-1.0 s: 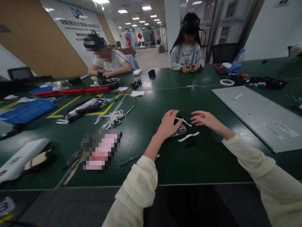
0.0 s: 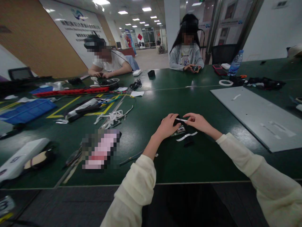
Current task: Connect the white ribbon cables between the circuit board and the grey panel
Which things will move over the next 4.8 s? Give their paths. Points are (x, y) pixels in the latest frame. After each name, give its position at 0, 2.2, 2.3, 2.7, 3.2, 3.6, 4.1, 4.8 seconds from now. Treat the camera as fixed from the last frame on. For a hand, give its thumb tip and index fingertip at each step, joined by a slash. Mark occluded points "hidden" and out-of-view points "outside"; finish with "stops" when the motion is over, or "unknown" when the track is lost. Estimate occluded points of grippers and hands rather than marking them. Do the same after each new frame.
white ribbon strip: (182, 120) (167, 127) (166, 127) (164, 128) (163, 128) (164, 128) (163, 127) (161, 125)
white ribbon strip: (236, 96) (236, 96) (236, 96) (236, 90) (215, 95) (188, 102) (154, 123) (157, 126)
left hand: (180, 124)/(180, 115) (177, 120)/(178, 115) (177, 120)/(177, 115) (174, 120)/(176, 116) stops

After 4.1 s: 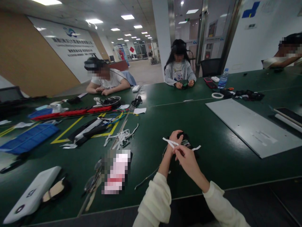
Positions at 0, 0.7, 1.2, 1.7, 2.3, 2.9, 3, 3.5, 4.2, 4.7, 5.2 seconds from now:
white ribbon strip: (195, 148) (195, 148) (195, 148) (195, 148) (195, 148) (195, 148) (192, 150) (193, 147) (176, 135) (177, 137) (174, 136)
white ribbon strip: (171, 144) (173, 146) (175, 148) (173, 146) (171, 143) (174, 148) stops
right hand: (176, 150)/(173, 152) (175, 156)/(172, 148) (173, 154)/(171, 145) (176, 149)/(170, 145) (176, 156)/(169, 145) (199, 143)/(196, 140) (196, 146)/(194, 144) (196, 147)/(196, 148) (178, 134)/(178, 136) (178, 137)/(180, 133) (203, 124)/(204, 118)

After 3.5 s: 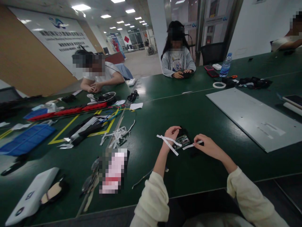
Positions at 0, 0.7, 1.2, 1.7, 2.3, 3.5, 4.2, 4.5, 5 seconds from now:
green circuit board in black frame: (183, 140) (181, 142) (182, 141) (183, 140) (181, 141) (180, 141) (179, 139) (178, 136) (178, 135)
large grey panel: (252, 117) (252, 117) (252, 117) (252, 117) (253, 116) (254, 115) (242, 122) (229, 127) (209, 132)
white ribbon strip: (170, 139) (170, 140) (171, 141) (169, 140) (164, 139) (159, 137) (155, 136) (153, 135) (153, 133)
white ribbon strip: (191, 145) (170, 134) (172, 135) (171, 134) (164, 132) (162, 132) (159, 131) (157, 130) (156, 129)
white ribbon strip: (170, 146) (171, 148) (171, 148) (170, 147) (166, 145) (161, 143) (158, 142) (155, 142) (154, 140)
left hand: (178, 130)/(181, 128) (178, 130)/(180, 128) (180, 128)/(182, 126) (178, 127)/(179, 125) (167, 125)/(166, 122) (167, 131)/(167, 131) (168, 128)/(167, 129) (166, 127)/(166, 127) (166, 125)/(165, 125)
right hand: (194, 144)/(195, 145) (174, 132)/(175, 134) (175, 135)/(177, 130) (203, 118)/(204, 112) (234, 117)/(237, 115) (234, 117)/(236, 114) (224, 126)/(226, 119) (216, 138)/(214, 126) (209, 154)/(201, 138)

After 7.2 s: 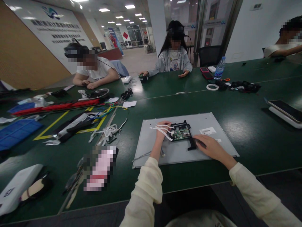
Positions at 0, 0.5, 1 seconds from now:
white ribbon strip: (162, 129) (148, 137) (129, 178)
white ribbon strip: (164, 126) (151, 133) (134, 169)
white ribbon strip: (165, 134) (149, 145) (131, 188)
left hand: (172, 123)/(172, 124) (159, 128)/(159, 129) (142, 157)/(143, 155)
right hand: (198, 144)/(192, 138) (196, 151)/(190, 143) (196, 151)/(192, 148)

